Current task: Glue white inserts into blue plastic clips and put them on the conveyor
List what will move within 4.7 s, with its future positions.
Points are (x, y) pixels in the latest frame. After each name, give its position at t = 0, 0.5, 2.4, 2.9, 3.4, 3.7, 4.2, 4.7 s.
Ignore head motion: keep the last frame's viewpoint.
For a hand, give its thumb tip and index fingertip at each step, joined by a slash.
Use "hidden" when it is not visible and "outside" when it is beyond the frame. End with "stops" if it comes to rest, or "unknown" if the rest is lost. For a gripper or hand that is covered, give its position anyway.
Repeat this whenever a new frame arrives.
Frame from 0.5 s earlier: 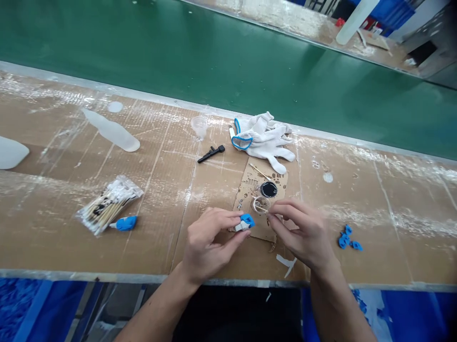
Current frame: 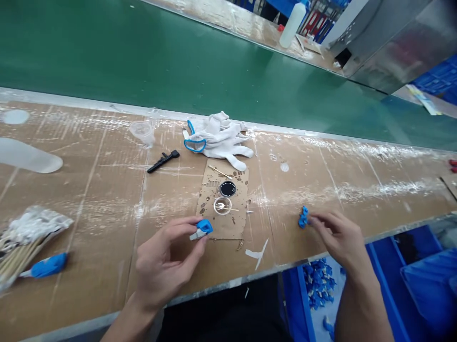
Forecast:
wooden cotton swab: (236, 209) (236, 209) (236, 209) (236, 209) (236, 209) (232, 209) (232, 201) (211, 226)
blue clip with white insert: (47, 267) (47, 267) (47, 267) (45, 269) (55, 271) (146, 235) (198, 226) (200, 229)
left hand: (201, 237)/(198, 232) (204, 238)/(201, 225) outside outside/(22, 280) (44, 283)/(44, 258) (131, 244)/(150, 227) (199, 232)/(192, 219) (203, 234)/(191, 227)
right hand: (309, 217)/(307, 215) (299, 223)/(290, 215) unknown

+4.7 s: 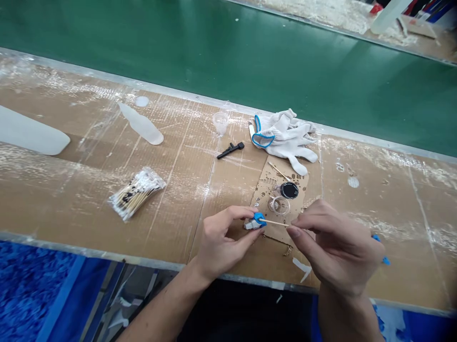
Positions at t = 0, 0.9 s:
wooden cotton swab: (278, 223) (294, 209)
left hand: (263, 228)/(258, 218) (250, 227)/(246, 218)
right hand: (288, 226)/(290, 230) (311, 220)/(311, 213)

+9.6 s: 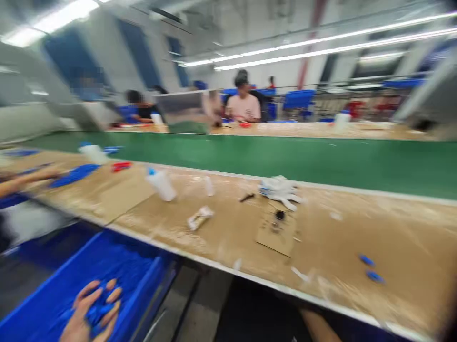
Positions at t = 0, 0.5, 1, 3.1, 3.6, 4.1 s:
handful of blue plastic parts: hidden (346, 244) (344, 245) hidden hidden (331, 238)
handful of blue plastic parts: hidden hidden hidden hidden (113, 303) (186, 265)

